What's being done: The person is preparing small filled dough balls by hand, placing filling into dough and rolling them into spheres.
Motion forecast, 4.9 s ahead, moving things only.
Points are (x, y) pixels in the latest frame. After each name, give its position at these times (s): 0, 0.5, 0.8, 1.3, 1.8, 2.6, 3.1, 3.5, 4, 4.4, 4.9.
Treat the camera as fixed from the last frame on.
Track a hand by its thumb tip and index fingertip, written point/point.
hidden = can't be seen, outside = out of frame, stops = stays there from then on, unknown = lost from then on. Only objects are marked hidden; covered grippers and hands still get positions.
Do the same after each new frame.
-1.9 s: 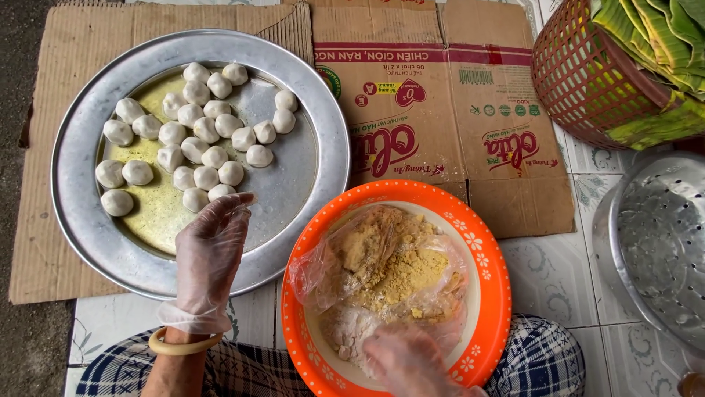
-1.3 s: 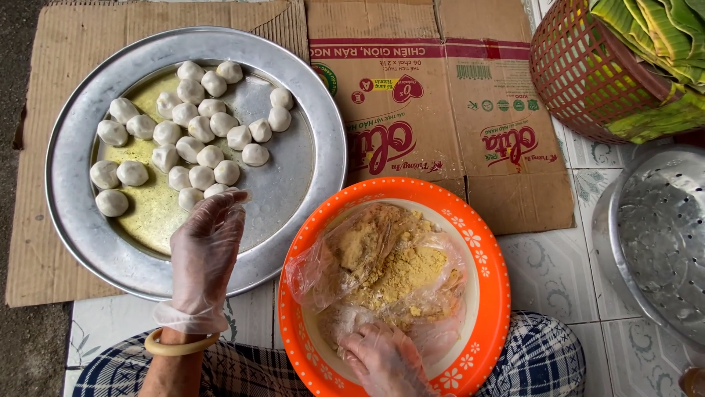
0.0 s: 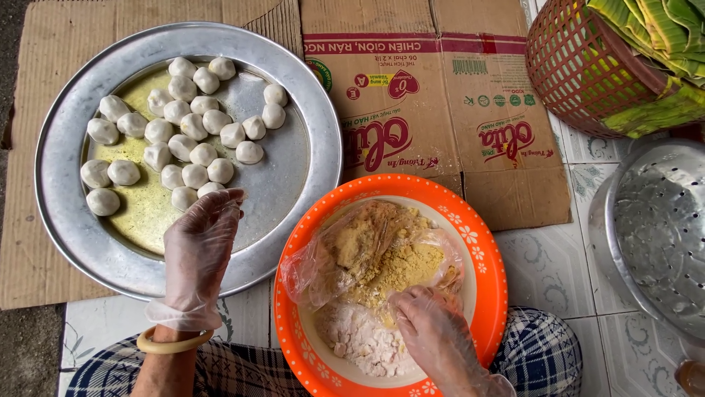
piece of white dough: hidden hidden hidden hidden hidden hidden hidden (336, 353) (372, 349) (382, 338) (384, 337)
left hand: (242, 215)/(243, 192) (249, 218)/(250, 195) (252, 220)/(254, 198) (262, 225)/(268, 206) (263, 229)/(270, 209) (259, 232)/(267, 213) (258, 234)/(266, 212) (257, 232)/(265, 212) (361, 341)/(373, 314) (377, 356)/(383, 317) (373, 345)/(386, 318)
right hand: (397, 315)/(391, 303) (385, 326)/(380, 314) (381, 331)/(376, 310) (372, 332)/(369, 319) (372, 335)/(369, 328) (332, 326)/(330, 316) (333, 335)/(322, 317) (344, 353)/(342, 346) (377, 362)/(368, 353) (386, 355)/(374, 331) (398, 334)/(388, 319)

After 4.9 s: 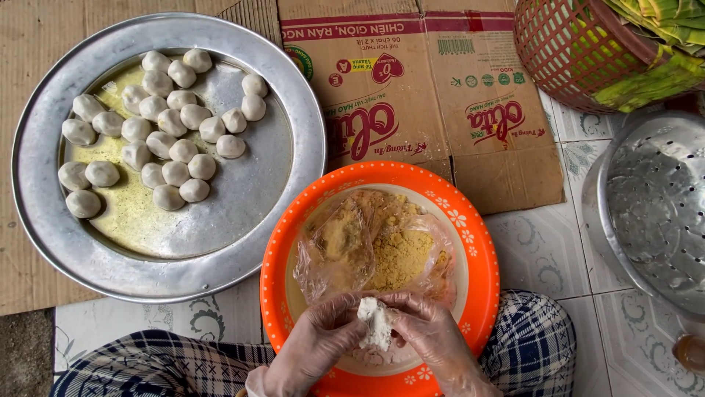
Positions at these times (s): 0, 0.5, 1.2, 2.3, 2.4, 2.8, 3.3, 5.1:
piece of white dough: (374, 323) (367, 321) (357, 312) (355, 304) (363, 301) (370, 311) (324, 285) (339, 281)
left hand: (363, 332)/(376, 304) (356, 311)/(365, 292) (367, 320)/(370, 301) (355, 302)/(361, 291) (353, 300)/(365, 301) (343, 294)/(380, 288) (324, 285)/(329, 270) (335, 283)/(345, 267)
right hand: (388, 320)/(379, 306) (372, 348)/(378, 290) (380, 331)/(375, 308) (364, 340)/(375, 277) (360, 324)/(366, 283) (375, 296)/(366, 292) (400, 281)/(396, 259) (390, 248)/(398, 246)

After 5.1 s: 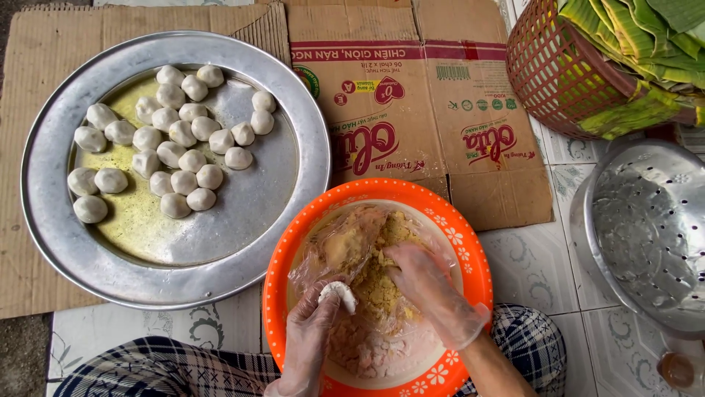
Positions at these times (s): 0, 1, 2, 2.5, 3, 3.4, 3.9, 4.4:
piece of white dough: (338, 296) (338, 295) (343, 295) (343, 295) (347, 297) (349, 298) (351, 299) (355, 301)
left hand: (335, 297)/(345, 282) (334, 296)/(344, 283) (340, 300)/(347, 280) (342, 301)/(348, 282) (349, 305)/(352, 283) (350, 307)/(352, 284) (352, 308)/(355, 284) (356, 310)/(359, 288)
right hand: (388, 263)/(396, 261) (388, 286)/(383, 275) stops

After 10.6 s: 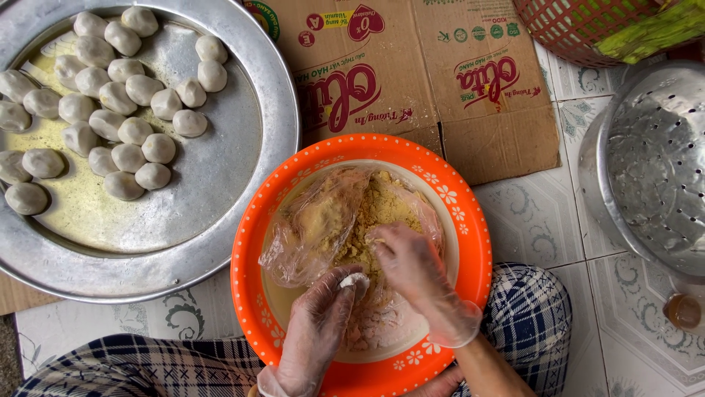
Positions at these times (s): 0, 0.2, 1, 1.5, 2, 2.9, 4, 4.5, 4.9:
piece of white dough: (355, 285) (355, 284) (340, 281) (335, 282) (320, 268) (327, 272) (313, 266) stops
small lump of yellow filling: hidden hidden hidden hidden hidden hidden hidden (367, 254) (382, 226)
left hand: (353, 294)/(360, 273) (354, 296)/(361, 273) (337, 288)/(341, 259) (326, 284)/(333, 264) (322, 283)/(318, 246) (326, 287)/(326, 249) (320, 278)/(314, 252) stops
right hand: (379, 250)/(374, 235) (376, 263)/(364, 236) (386, 253)/(374, 241) (393, 255)/(394, 248) (390, 270)/(384, 256) (366, 311)/(363, 292) (367, 316)/(353, 295) (369, 263)/(357, 244) (382, 242)/(377, 219)

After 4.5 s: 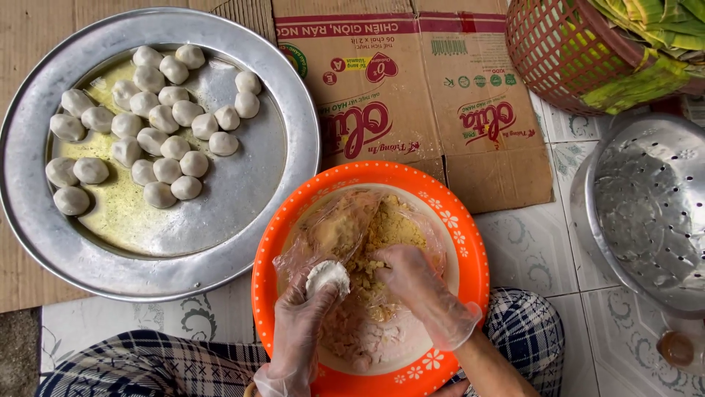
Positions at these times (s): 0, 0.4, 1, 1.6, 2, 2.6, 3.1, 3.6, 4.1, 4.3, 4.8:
piece of white dough: (328, 280) (329, 276) (332, 274) (330, 274) (329, 276) (375, 290) (356, 278) (335, 263) (355, 274) (348, 273) (353, 264)
small lump of yellow filling: (377, 268) (393, 241) (397, 247) (402, 254) (400, 252) (397, 250) (395, 248) (378, 251) (373, 265) (354, 276) (354, 267)
left hand: (336, 290)/(328, 261) (336, 286)/(330, 261) (338, 284)/(330, 259) (336, 283)/(330, 259) (334, 286)/(328, 261) (381, 301)/(382, 269) (359, 287)/(360, 262) (337, 276)/(331, 251) (344, 265)/(358, 251) (341, 270)/(354, 256) (339, 267)/(352, 252)
right hand: (378, 277)/(368, 258) (392, 256)/(387, 235) (404, 219)/(401, 218) (402, 243)/(393, 234) (412, 227)/(411, 243) (393, 261)/(374, 256) (403, 251)/(395, 227) (379, 261)/(373, 235) (375, 280)/(375, 249) (357, 291)/(351, 263) (366, 281)/(378, 233)

